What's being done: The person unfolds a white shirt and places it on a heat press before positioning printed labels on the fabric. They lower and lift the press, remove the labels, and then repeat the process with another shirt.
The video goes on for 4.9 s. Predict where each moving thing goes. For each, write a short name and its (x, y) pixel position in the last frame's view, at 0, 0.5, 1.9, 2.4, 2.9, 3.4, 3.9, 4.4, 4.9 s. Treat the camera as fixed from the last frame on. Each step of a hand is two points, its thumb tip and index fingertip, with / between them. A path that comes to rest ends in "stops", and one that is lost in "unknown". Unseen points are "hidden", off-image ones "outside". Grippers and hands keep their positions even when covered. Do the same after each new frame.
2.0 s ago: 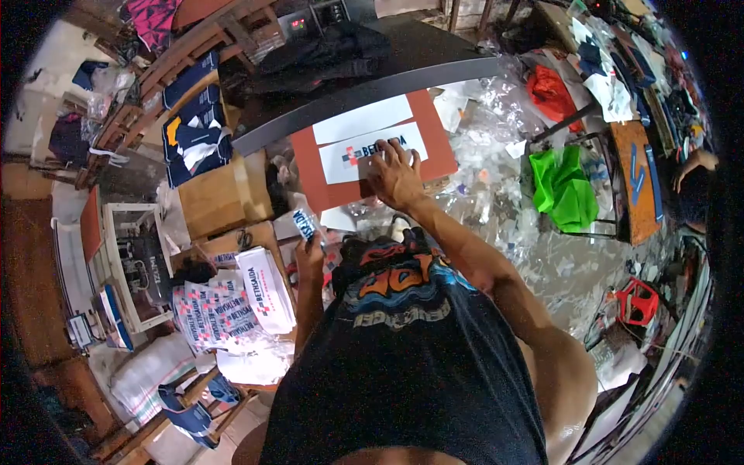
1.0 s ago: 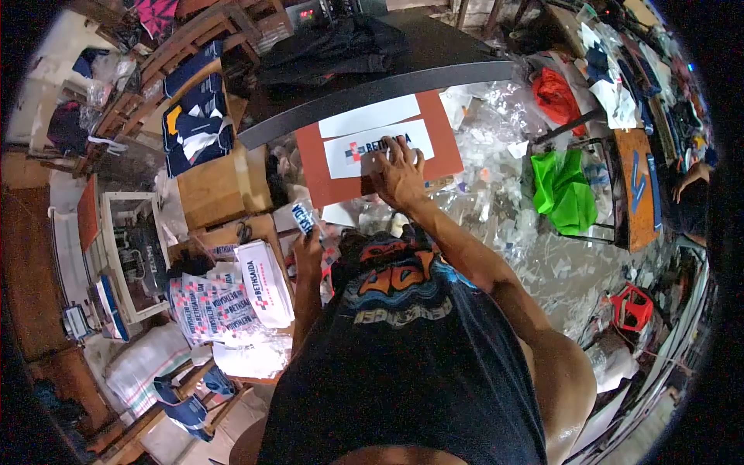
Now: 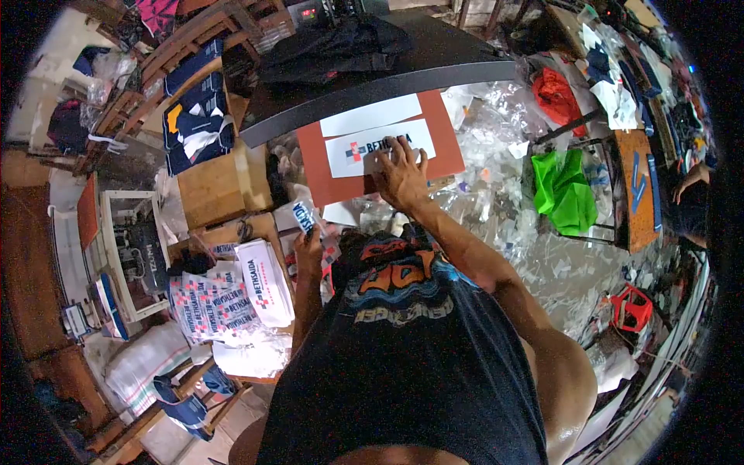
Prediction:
clear BETHSAIDA logo transfer label: (302, 217) (304, 218) (303, 219) (341, 199) (348, 185) (371, 108) stops
clear BETHSAIDA logo transfer label: hidden hidden hidden (323, 200) (314, 202) (293, 216) (290, 223) stops
left hand: (317, 230)/(319, 225) (324, 233)/(322, 231) (322, 230)/(322, 228) (347, 212)/(347, 210) (338, 215)/(339, 214) (312, 221)/(316, 215) (307, 230)/(315, 224) (311, 238)/(314, 232) (311, 234)/(315, 230)
right hand: (378, 174)/(379, 151) (378, 174)/(381, 151) (370, 186)/(370, 160) (358, 189)/(356, 190) (368, 164)/(365, 163) (394, 109)/(397, 106) (364, 142)/(365, 112) unknown

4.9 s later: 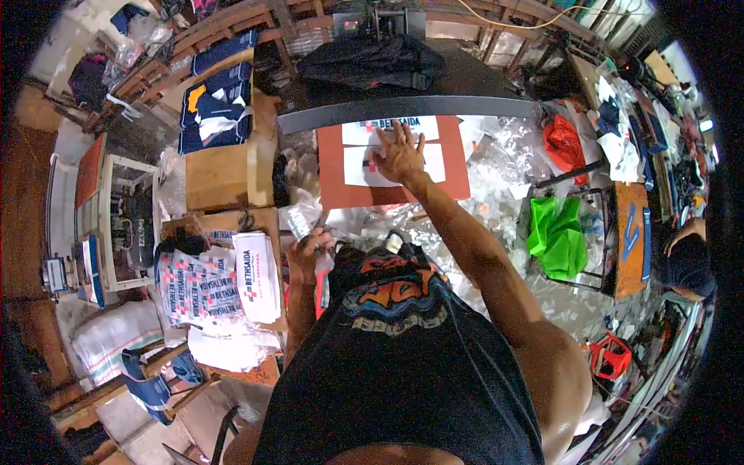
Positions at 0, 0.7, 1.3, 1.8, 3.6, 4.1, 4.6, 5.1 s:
clear BETHSAIDA logo transfer label: (301, 222) (339, 208) (360, 197) (363, 184) (377, 105) (377, 105) (387, 91) (384, 94)
left hand: (315, 234)/(319, 231) (346, 215)/(358, 215) (342, 212)/(344, 210) (331, 209)/(333, 200) (330, 327)/(332, 325) (337, 332)/(341, 331) (337, 343)/(340, 344) (340, 339)/(344, 341)
right hand: (372, 154)/(381, 128) (346, 192)/(339, 181) (391, 185)/(379, 173) (393, 171)/(389, 166) (457, 197)/(454, 189) (396, 133)/(403, 111) (385, 110)/(386, 94) (380, 108)/(386, 95)

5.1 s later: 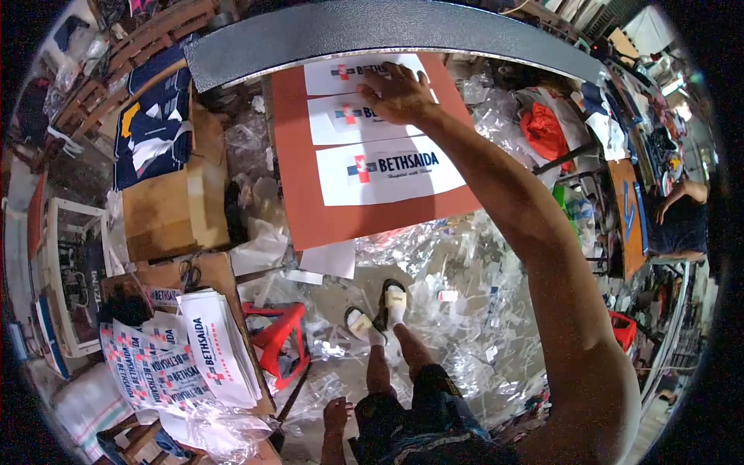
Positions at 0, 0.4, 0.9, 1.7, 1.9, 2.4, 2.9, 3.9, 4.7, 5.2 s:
left hand: (341, 398)/(346, 399) (343, 398)/(346, 399) (343, 399)/(346, 399) (335, 398)/(337, 397) (338, 397)/(336, 397) (370, 234)/(366, 215) (377, 199)/(372, 182) (347, 125)/(346, 124) (348, 124)/(346, 120) (345, 124)/(344, 118)
right hand: (362, 91)/(368, 75) (360, 95)/(365, 77) (360, 89)/(367, 66) (385, 142)/(386, 109) (386, 146)/(386, 113) (452, 190)/(452, 160) (448, 189)/(442, 164) (427, 123)/(416, 113) stops

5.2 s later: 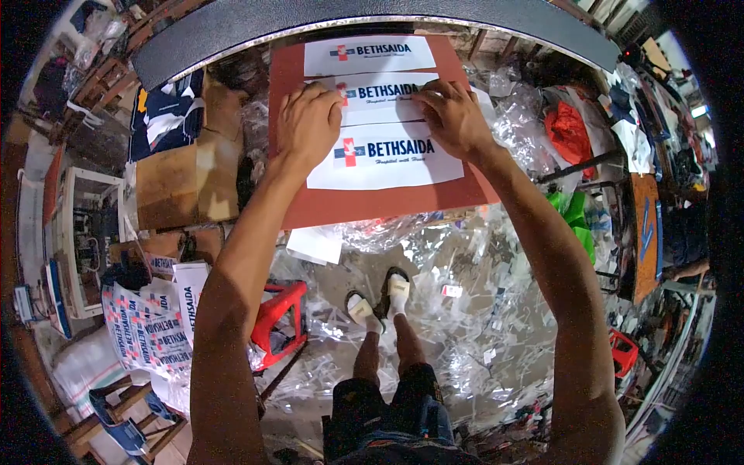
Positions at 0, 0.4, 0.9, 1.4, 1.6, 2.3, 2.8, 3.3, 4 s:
left hand: (335, 106)/(336, 100) (335, 106)/(337, 101) (325, 75)/(325, 55) (322, 80)/(326, 64) (324, 78)/(329, 64) (333, 85)/(326, 59) (322, 82)/(324, 60) (294, 105)/(293, 99) (338, 347)/(337, 347)
right hand: (428, 110)/(417, 95) (429, 106)/(420, 94) (428, 67)/(418, 53) (418, 68)/(411, 56) (415, 73)/(409, 55) (412, 72)/(410, 57) (414, 71)/(409, 59) (454, 110)/(452, 90) (442, 323)/(451, 313)

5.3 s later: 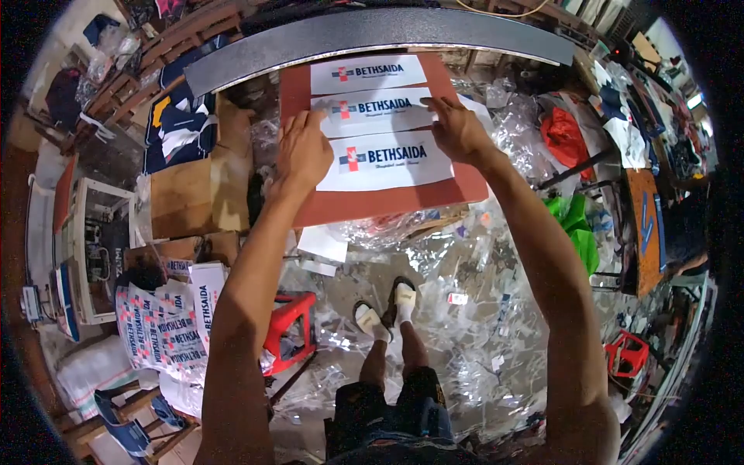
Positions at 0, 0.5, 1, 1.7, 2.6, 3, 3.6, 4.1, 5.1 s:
left hand: (319, 136)/(323, 116) (314, 136)/(326, 117) (317, 137)/(324, 117) (318, 139)/(323, 121) (331, 172)/(330, 161) (328, 169)/(326, 151) (327, 178)/(324, 158) (323, 191)/(326, 157) (329, 201)/(324, 159)
right hand: (442, 124)/(428, 101) (442, 126)/(429, 98) (442, 128)/(429, 100) (453, 135)/(433, 109) (448, 171)/(436, 152) (450, 167)/(438, 145) (451, 181)/(439, 153) stops

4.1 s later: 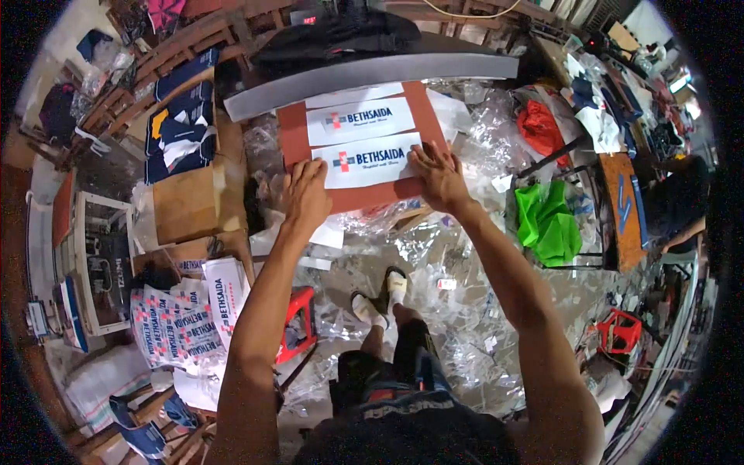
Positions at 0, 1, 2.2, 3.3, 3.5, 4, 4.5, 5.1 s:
left hand: (322, 190)/(323, 162) (327, 197)/(321, 163) (329, 188)/(327, 175) (331, 186)/(328, 174) (332, 193)/(326, 174) (335, 189)/(329, 173) (334, 188)/(332, 174) (335, 191)/(335, 176)

